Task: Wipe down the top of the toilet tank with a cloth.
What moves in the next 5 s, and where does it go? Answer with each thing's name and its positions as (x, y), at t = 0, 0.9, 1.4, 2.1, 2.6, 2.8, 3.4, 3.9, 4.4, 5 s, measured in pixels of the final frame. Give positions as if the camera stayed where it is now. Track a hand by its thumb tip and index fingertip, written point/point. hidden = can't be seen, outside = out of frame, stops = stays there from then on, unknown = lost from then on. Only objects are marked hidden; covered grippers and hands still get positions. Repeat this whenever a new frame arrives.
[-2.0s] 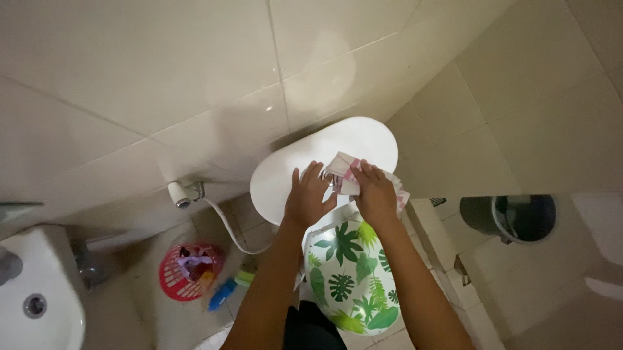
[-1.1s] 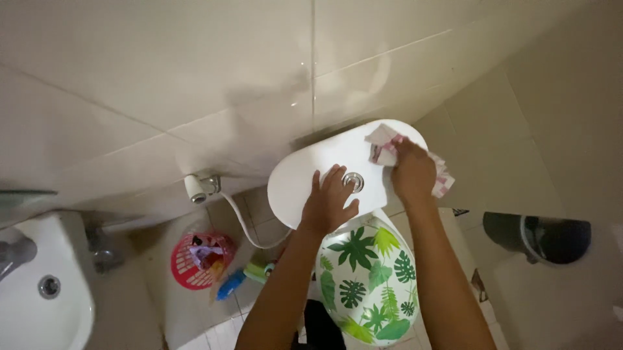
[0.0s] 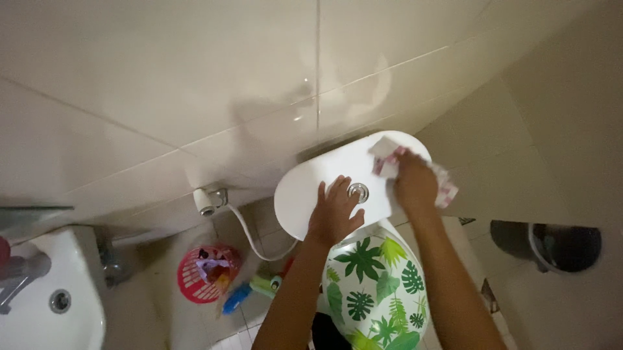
pink and white checked cloth: (412, 171) (406, 182) (406, 190) (375, 227) (297, 240) (294, 247) (299, 229) (301, 224) (306, 230) (305, 223)
left hand: (362, 213)/(357, 193) (358, 212)/(354, 192) (359, 212)/(355, 192) (343, 249)/(342, 201) (285, 263)/(279, 231) (291, 279)/(280, 246) (300, 247)/(292, 226) (299, 243)/(294, 223) (299, 248)/(296, 228) (301, 244)/(297, 221)
right hand: (400, 179)/(397, 156) (396, 189)/(394, 166) (406, 199)/(397, 174) (362, 244)/(349, 216) (313, 255)/(300, 235) (319, 259)/(305, 240) (323, 240)/(306, 225) (320, 234)/(306, 221) (330, 241)/(314, 225) (324, 236)/(311, 220)

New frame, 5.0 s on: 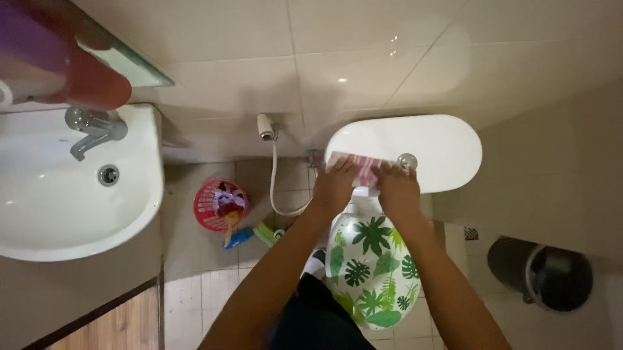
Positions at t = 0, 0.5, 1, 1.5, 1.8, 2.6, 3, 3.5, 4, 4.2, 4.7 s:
left hand: (354, 189)/(356, 167) (346, 192)/(351, 171) (347, 188)/(351, 174) (350, 187)/(355, 170) (347, 186)/(353, 169) (349, 190)/(356, 170) (344, 185)/(355, 170) (343, 177)/(354, 161) (339, 174)/(356, 160) stops
right hand: (382, 186)/(374, 169) (378, 191)/(370, 174) (382, 194)/(371, 174) (383, 191)/(375, 172) (380, 187)/(370, 169) (382, 192)/(375, 172) (379, 194)/(374, 174) (375, 190)/(371, 169) (363, 189)/(368, 173) (356, 184)/(365, 168) (362, 188)/(366, 171)

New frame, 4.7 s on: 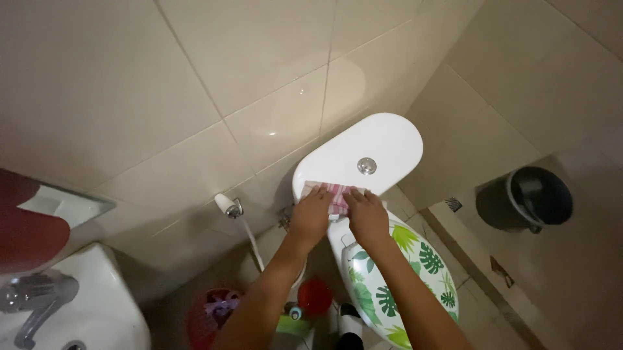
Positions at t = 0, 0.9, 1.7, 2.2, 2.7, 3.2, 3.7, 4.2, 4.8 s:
pink and white checked cloth: (338, 198) (341, 199) (323, 178) (330, 180) (337, 192) (338, 197) (334, 180) (333, 172) (348, 187)
left hand: (322, 210)/(330, 192) (324, 212)/(329, 194) (309, 192)/(317, 173) (314, 196)/(321, 176) (324, 212)/(330, 188) (322, 217)/(328, 189) (323, 201)/(325, 180) (323, 191)/(323, 170) (332, 204)/(320, 178)
right hand: (352, 211)/(345, 194) (356, 208)/(348, 194) (339, 185)/(330, 172) (347, 190)/(335, 174) (354, 202)/(345, 186) (357, 207)/(345, 191) (353, 189)/(339, 172) (353, 178)/(335, 163) (349, 196)/(332, 183)

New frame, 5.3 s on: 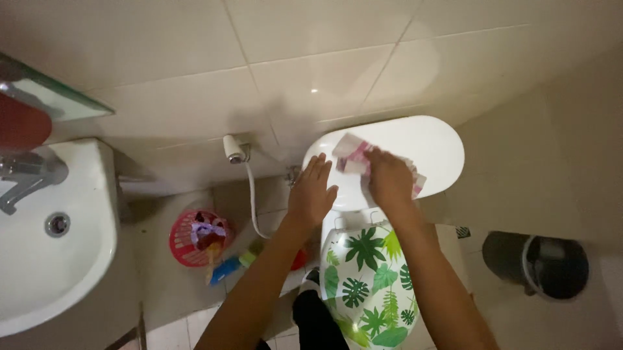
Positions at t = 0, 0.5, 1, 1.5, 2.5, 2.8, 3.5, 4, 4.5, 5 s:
pink and white checked cloth: (378, 165) (385, 209) (376, 208) (380, 208) (377, 198) (371, 183) (409, 163) (453, 156) (467, 166) (445, 175)
left hand: (334, 189)/(328, 162) (331, 193)/(325, 164) (329, 196)/(323, 164) (329, 197)/(323, 164) (333, 195)/(327, 161) (332, 192)/(326, 157) (341, 197)/(329, 167) (393, 190)/(396, 173) (397, 187)/(399, 176) (398, 185)/(399, 174)
right hand: (374, 171)/(367, 154) (390, 216)/(379, 199) (378, 223)/(370, 196) (377, 222)/(371, 193) (375, 207)/(367, 185) (360, 185)/(355, 171) (399, 170)/(396, 149) (449, 166)/(442, 144) (451, 183)/(453, 157) (424, 192)/(438, 161)

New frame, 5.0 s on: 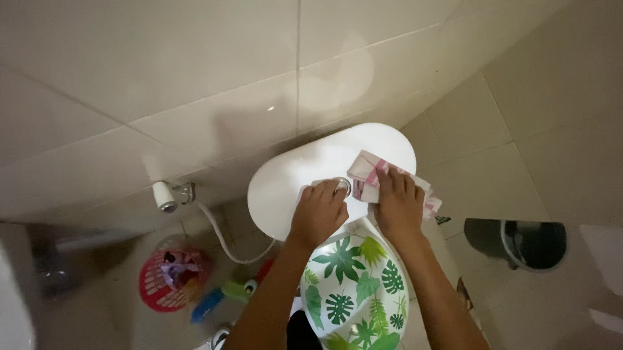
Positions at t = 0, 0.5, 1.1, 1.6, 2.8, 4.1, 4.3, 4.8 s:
pink and white checked cloth: (391, 184) (379, 168) (392, 188) (400, 163) (412, 168) (394, 206) (408, 167) (396, 190)
right hand: (373, 205)/(381, 171) (364, 184)/(365, 154) (383, 201)/(378, 175) (386, 178)/(384, 153) (397, 182)/(402, 154) (393, 226)/(377, 201) (396, 177)/(392, 153) (382, 203)/(379, 176)

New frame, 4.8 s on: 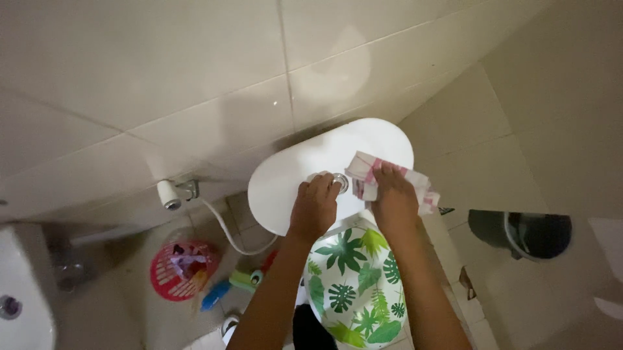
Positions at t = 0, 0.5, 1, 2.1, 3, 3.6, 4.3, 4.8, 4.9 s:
pink and white checked cloth: (390, 182) (403, 152) (399, 136) (324, 227) (274, 194) (280, 202) (332, 223) (302, 228) (283, 221)
left hand: (333, 197)/(338, 185) (334, 195)/(337, 185) (334, 197)/(338, 187) (296, 250)/(296, 222) (261, 213)/(256, 190) (278, 224)/(264, 202) (315, 243)/(314, 217) (286, 254)/(278, 227) (270, 247)/(263, 220)
right hand: (377, 195)/(374, 169) (391, 163)/(388, 139) (386, 149)/(380, 126) (319, 240)/(303, 219) (293, 207)/(276, 189) (292, 214)/(278, 199) (354, 237)/(336, 215) (324, 241)/(303, 220) (301, 232)/(285, 215)

